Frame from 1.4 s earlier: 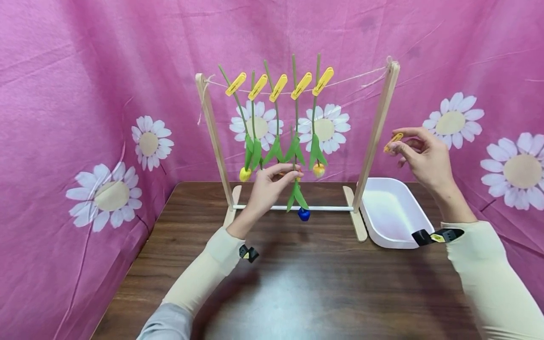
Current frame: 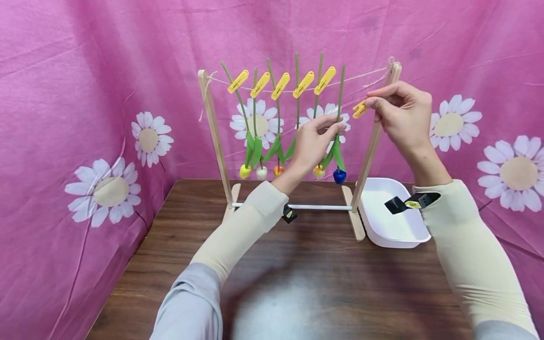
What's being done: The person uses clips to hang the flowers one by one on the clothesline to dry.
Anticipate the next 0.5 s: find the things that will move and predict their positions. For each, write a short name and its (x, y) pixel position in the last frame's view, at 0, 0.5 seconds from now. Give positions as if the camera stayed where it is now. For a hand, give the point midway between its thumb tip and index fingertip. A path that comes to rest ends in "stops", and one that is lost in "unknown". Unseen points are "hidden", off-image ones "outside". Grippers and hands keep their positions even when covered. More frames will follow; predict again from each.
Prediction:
yellow clothespin: (361, 108) (355, 80)
right hand: (375, 92) (371, 63)

